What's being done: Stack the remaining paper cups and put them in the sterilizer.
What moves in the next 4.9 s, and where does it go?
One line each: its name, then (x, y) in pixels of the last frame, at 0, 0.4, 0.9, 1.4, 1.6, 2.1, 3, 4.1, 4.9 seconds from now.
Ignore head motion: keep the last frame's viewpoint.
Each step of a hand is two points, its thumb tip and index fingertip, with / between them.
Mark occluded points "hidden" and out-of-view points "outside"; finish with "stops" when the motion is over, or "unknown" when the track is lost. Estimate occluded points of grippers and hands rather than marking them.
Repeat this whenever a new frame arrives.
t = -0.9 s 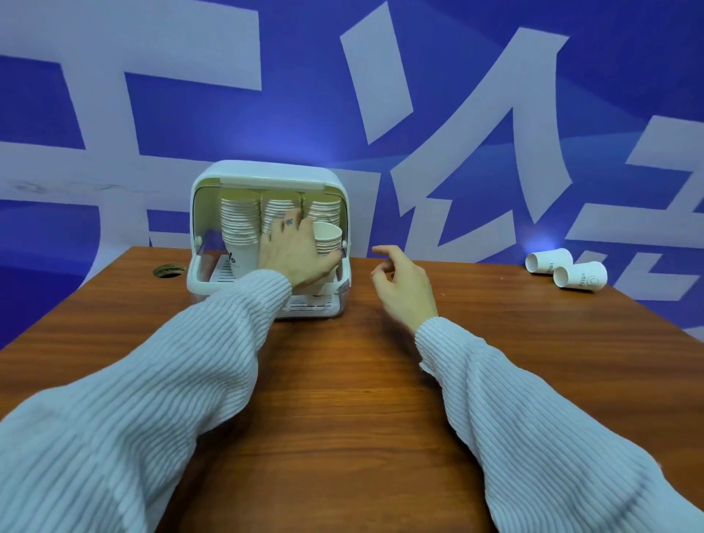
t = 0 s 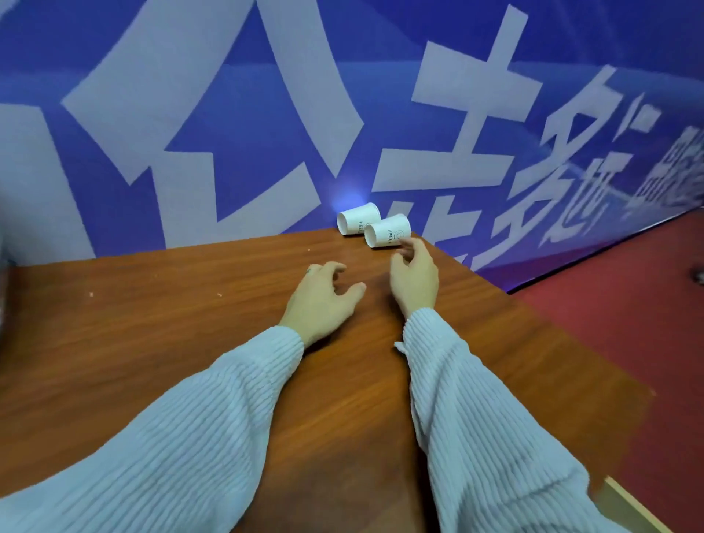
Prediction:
white paper cup with logo: (387, 231) (384, 233) (328, 265) (329, 260) (324, 254) (252, 269) outside outside hidden
white paper cup with logo: (359, 219) (359, 219) (356, 218) (359, 223) (352, 231) (308, 259) outside hidden hidden
left hand: (366, 281)/(346, 266) (362, 277)/(346, 258) (332, 284)/(308, 250) (336, 273)/(313, 247) (338, 267)/(315, 247) (275, 298)/(240, 268) outside outside outside
right hand: (401, 251)/(402, 236) (403, 241)/(419, 223) (345, 225)/(341, 228) (366, 223)/(375, 212) (361, 232)/(365, 227) (317, 276)/(322, 265) outside outside outside

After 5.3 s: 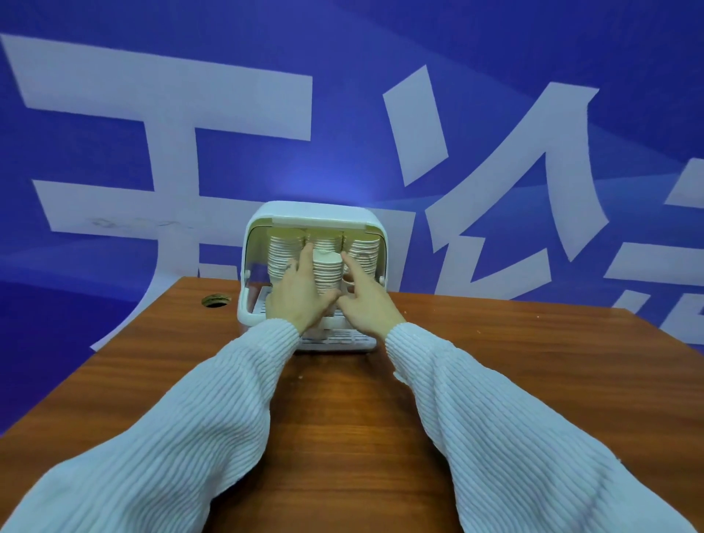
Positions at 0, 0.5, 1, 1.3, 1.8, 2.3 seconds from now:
clear sterilizer lid with white handle: (315, 223) (312, 224) (310, 248) (309, 239) (309, 253) (308, 250)
left hand: (340, 291)/(308, 240) (331, 301)/(286, 248) (319, 294)/(298, 282) (334, 333)/(330, 294) (337, 318)/(328, 303) (346, 326)/(329, 289)
right hand: (342, 297)/(341, 250) (359, 249)/(352, 220) (359, 268)/(350, 251) (353, 250)/(347, 243) (355, 267)/(350, 262) (353, 259)/(347, 254)

